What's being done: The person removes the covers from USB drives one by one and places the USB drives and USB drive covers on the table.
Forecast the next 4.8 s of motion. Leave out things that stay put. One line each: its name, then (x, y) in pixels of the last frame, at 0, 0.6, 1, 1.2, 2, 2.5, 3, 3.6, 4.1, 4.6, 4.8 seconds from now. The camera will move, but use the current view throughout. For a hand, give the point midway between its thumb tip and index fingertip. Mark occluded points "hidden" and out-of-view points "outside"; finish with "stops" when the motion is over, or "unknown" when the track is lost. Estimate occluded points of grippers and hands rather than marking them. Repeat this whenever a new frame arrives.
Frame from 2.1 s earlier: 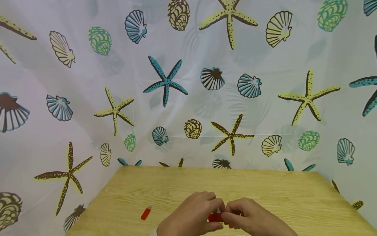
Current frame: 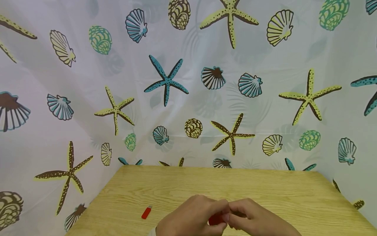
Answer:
red USB drive: (216, 220) (215, 223) (216, 221) (218, 219) (221, 204) (220, 203) (220, 202) (214, 199) (203, 199) (195, 198) (191, 199)
clear USB cover: hidden hidden hidden hidden hidden hidden (234, 204) (234, 200) (243, 200) (245, 202) (251, 200)
left hand: (226, 216) (225, 218) (225, 217) (227, 215) (230, 202) (229, 202) (228, 200) (221, 198) (211, 198) (200, 197) (196, 198)
right hand: (223, 212) (219, 213) (222, 211) (224, 211) (231, 201) (229, 199) (235, 199) (235, 198) (243, 197) (245, 197) (249, 196)

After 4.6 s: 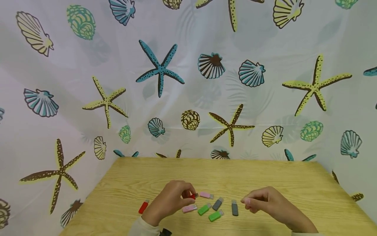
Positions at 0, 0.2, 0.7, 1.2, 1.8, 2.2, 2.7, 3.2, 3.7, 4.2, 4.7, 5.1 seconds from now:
red USB drive: (192, 196) (188, 196) (178, 195) (172, 194) (161, 196) (156, 202) (154, 204) (154, 204) (153, 204) (151, 205) (150, 206) (149, 207)
clear USB cover: (243, 201) (249, 197) (262, 200) (268, 200) (281, 204) (286, 209) (290, 214) (290, 216) stops
left hand: (197, 195) (193, 195) (183, 194) (177, 193) (166, 195) (158, 200) (155, 203) (154, 202) (152, 202) (155, 199) (173, 192) (181, 194)
right hand: (243, 195) (247, 194) (259, 194) (264, 195) (277, 199) (282, 202) (285, 207) (285, 209) (284, 208) (285, 208) (279, 194) (262, 187)

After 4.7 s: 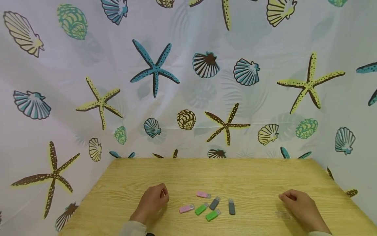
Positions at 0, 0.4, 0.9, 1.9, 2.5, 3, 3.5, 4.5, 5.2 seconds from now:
pink USB drive: (186, 209) (186, 209) (186, 209) (188, 207) (196, 214) (206, 223) (208, 223) (208, 225) (209, 228)
clear USB cover: (192, 207) (192, 207) (192, 207) (194, 205) (201, 212) (213, 220) (213, 222) (213, 225) (214, 227)
left hand: (169, 192) (178, 194) (184, 200) (191, 202) (200, 208) (207, 215) (209, 215) (206, 221) (208, 223)
right hand: (275, 192) (258, 186) (240, 187) (231, 194) (223, 201) (215, 216) (214, 218) (212, 222) (217, 222)

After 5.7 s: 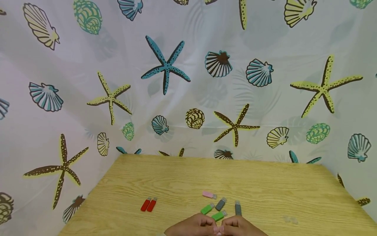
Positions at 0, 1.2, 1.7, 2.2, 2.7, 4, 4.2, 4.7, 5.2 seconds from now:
pink USB drive: (216, 230) (216, 230) (216, 231) (216, 230) (216, 228) (182, 212) (173, 210) (164, 207) (159, 204)
clear USB cover: (221, 229) (221, 230) (221, 231) (222, 230) hidden (251, 220) (259, 218) (302, 210) (307, 210)
left hand: (215, 224) (215, 225) (214, 225) (213, 225) (210, 222) (186, 210) (177, 209) (166, 206) (162, 204)

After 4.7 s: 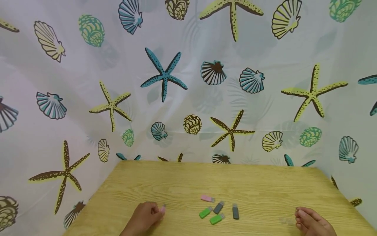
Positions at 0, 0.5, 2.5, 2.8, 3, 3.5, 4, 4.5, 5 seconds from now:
clear USB cover: (296, 210) (302, 211) hidden (295, 223) stops
pink USB drive: (207, 198) (207, 198) (207, 198) (207, 198) (207, 198) (209, 199) (210, 202) (210, 204) (210, 207)
left hand: (165, 209) (161, 207) (178, 197) (192, 193) (201, 193) (208, 195) (206, 196) (206, 196) (207, 202)

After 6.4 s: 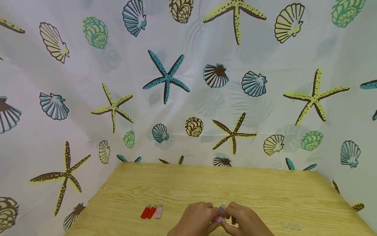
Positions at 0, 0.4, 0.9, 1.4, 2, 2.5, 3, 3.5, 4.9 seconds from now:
pink USB drive: (217, 220) (218, 221) (219, 221) (218, 221) (216, 217) (216, 217) (210, 214) (197, 207) (173, 202)
clear USB cover: (223, 220) (223, 221) (224, 221) (223, 221) (222, 217) (222, 218) (230, 214) (237, 209) (257, 208)
left hand: (220, 215) (220, 217) (219, 218) (219, 218) (218, 215) (217, 215) (211, 209) (198, 203) (174, 200)
right hand: (219, 216) (219, 218) (220, 217) (220, 216) (219, 213) (220, 214) (227, 209) (233, 205) (253, 205)

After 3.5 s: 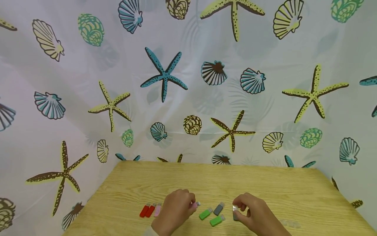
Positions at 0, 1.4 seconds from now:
pink USB drive: (195, 205) (172, 201)
clear USB cover: (235, 208) (255, 206)
left hand: (196, 202) (172, 198)
right hand: (232, 204) (251, 203)

